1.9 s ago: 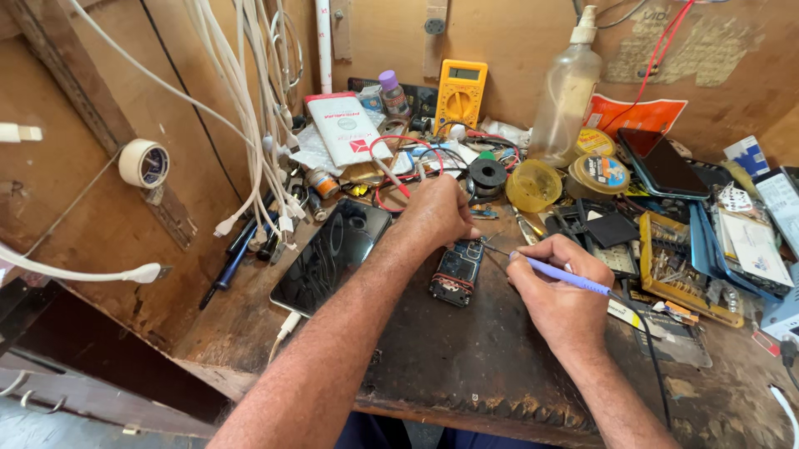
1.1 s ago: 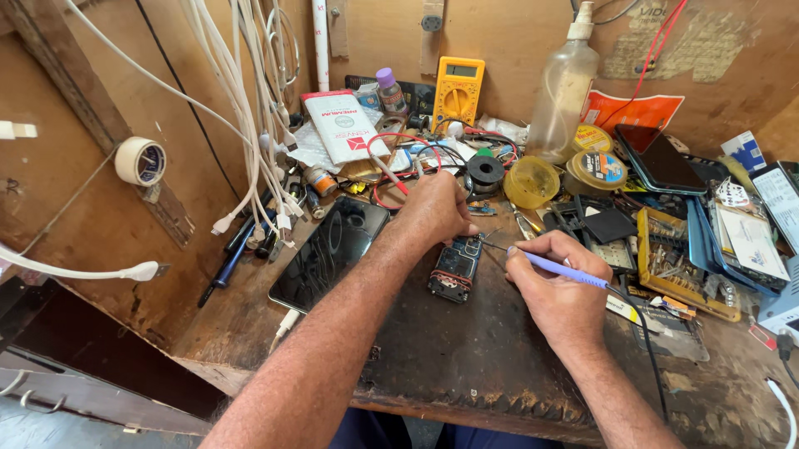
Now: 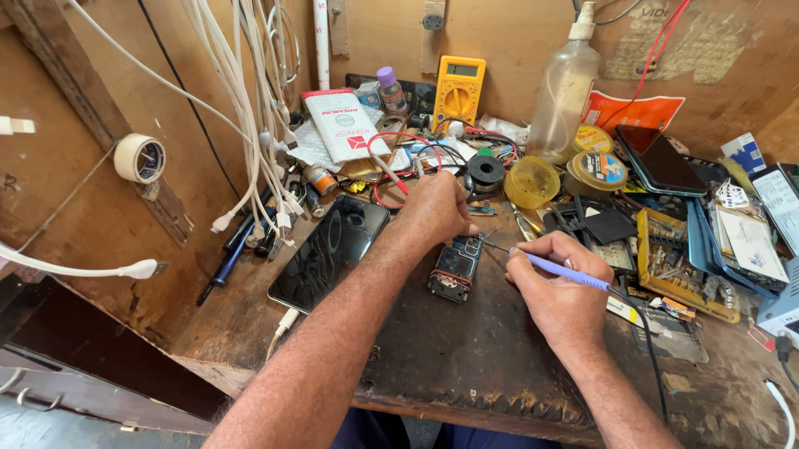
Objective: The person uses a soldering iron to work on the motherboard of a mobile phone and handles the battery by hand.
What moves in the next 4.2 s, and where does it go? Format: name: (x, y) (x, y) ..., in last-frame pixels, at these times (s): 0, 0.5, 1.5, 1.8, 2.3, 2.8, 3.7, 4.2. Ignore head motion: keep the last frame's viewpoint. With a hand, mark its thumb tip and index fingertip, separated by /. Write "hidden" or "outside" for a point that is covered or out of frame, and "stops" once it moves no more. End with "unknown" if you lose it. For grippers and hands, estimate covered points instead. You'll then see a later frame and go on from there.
purple soldering iron: (552, 267) (552, 268) (569, 267) (573, 258) (562, 255) (560, 256) (592, 263) (557, 262)
left hand: (473, 232)/(462, 221) (473, 232)/(462, 221) (473, 232)/(460, 220) (474, 222)/(464, 216) (477, 243)/(491, 227) (476, 248)/(487, 233) (459, 200)/(466, 194) (468, 222)/(461, 216)
right hand: (516, 253)/(520, 254) (515, 253)/(518, 254) (532, 247)/(536, 248) (543, 241)/(546, 242) (537, 242)/(542, 240) (534, 241)/(540, 239) (556, 244)/(556, 247) (522, 249)/(527, 250)

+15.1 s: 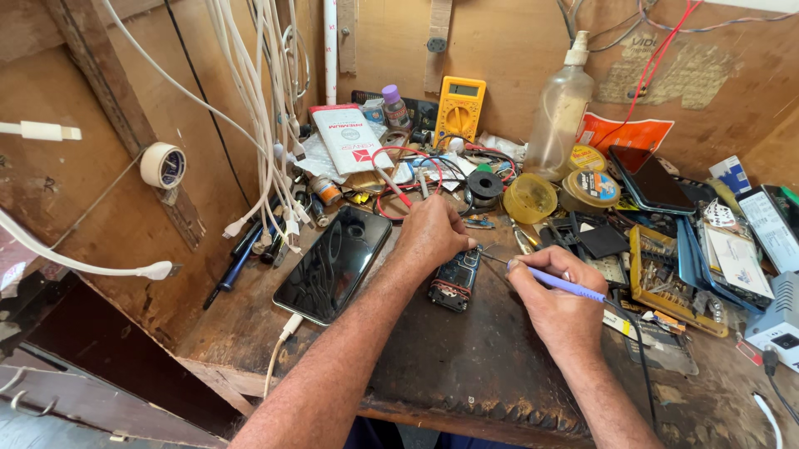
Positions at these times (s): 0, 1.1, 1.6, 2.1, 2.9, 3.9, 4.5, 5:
purple soldering iron: (547, 278) (531, 270) (510, 267) (507, 269) (507, 271) (565, 278) outside outside
phone motherboard: (454, 277) (462, 266) (460, 266) (460, 267) (460, 268) (464, 255) (461, 248) (525, 239)
left hand: (471, 244)/(459, 236) (472, 293)/(451, 251) (470, 292)/(450, 254) (469, 293)/(450, 260) (470, 293)/(450, 260) (469, 278)/(435, 247) (470, 246)/(459, 237) (525, 239)/(513, 229)
right hand: (515, 264)/(519, 266) (512, 249)/(506, 243) (492, 257)/(489, 250) (489, 258)/(484, 249) (487, 260)/(483, 252) (546, 246)/(548, 214) (790, 252)/(786, 246) outside

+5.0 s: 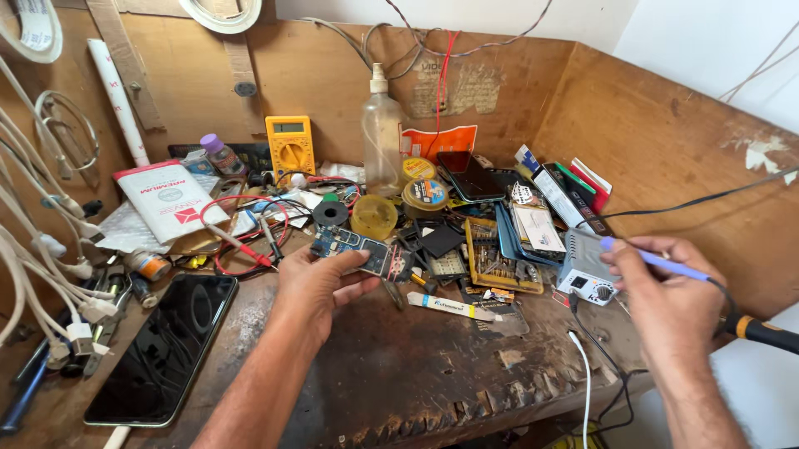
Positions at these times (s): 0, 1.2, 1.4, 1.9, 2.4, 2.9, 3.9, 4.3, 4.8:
purple soldering iron: (652, 259) (725, 295) (722, 317) (673, 307) (653, 301) (634, 295) hidden hidden hidden
phone motherboard: (361, 253) (313, 297) (313, 297) (313, 297) (313, 297) (336, 299) (324, 272) (303, 264) (300, 272)
black phone battery: (438, 241) (438, 241) (438, 241) (438, 241) (438, 241) (439, 238) (437, 216) (346, 253) (300, 254)
left hand: (358, 255)/(348, 247) (650, 261)/(670, 189) (666, 248)/(665, 184) (616, 262)/(612, 208) (517, 277)/(512, 238) (339, 288)/(336, 260) (322, 277)/(314, 271) (278, 244)/(305, 238) (270, 241)/(306, 233)
right hand: (619, 244)/(627, 242) (698, 281)/(700, 279) (699, 301)/(700, 298) (652, 294)/(658, 293) (605, 283)/(594, 301) (433, 246)/(448, 217) (445, 210)/(445, 192) (362, 234)/(364, 223) (311, 234)/(312, 226)

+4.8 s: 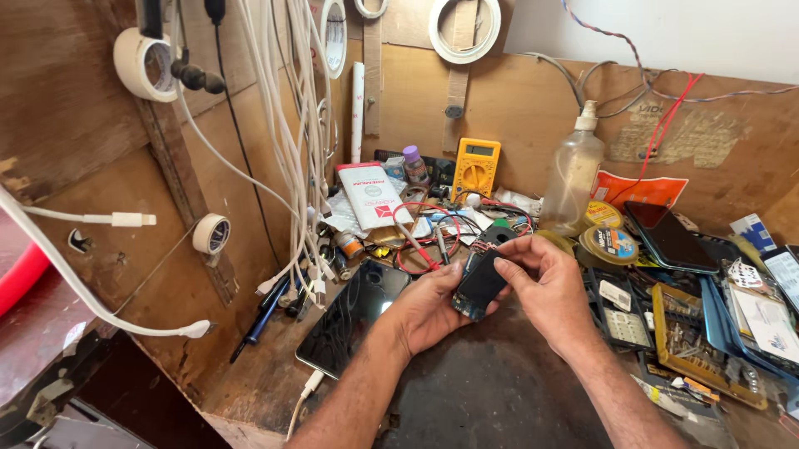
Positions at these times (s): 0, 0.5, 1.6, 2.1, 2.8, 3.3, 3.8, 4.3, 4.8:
phone motherboard: (471, 294) (468, 300) (470, 301) (469, 300) (469, 303) (467, 306) (468, 305) (478, 284) (497, 275)
black phone battery: (482, 279) (480, 281) (485, 279) (485, 279) (484, 282) (484, 283) (484, 285) (489, 275) (504, 269)
left hand: (457, 259)/(487, 261) (457, 260)/(485, 263) (460, 263)/(490, 264) (461, 264)/(491, 266) (462, 268)/(490, 269) (465, 272)/(491, 268) (467, 270)/(493, 269) (463, 268)/(482, 268) (491, 277)/(497, 252)
right hand: (498, 264)/(499, 256) (486, 274)/(490, 255) (478, 303)/(493, 256) (477, 303)/(493, 257) (478, 306)/(489, 259) (476, 309)/(487, 263) (471, 305)/(490, 264) (484, 294)/(494, 261) (511, 280)/(505, 255)

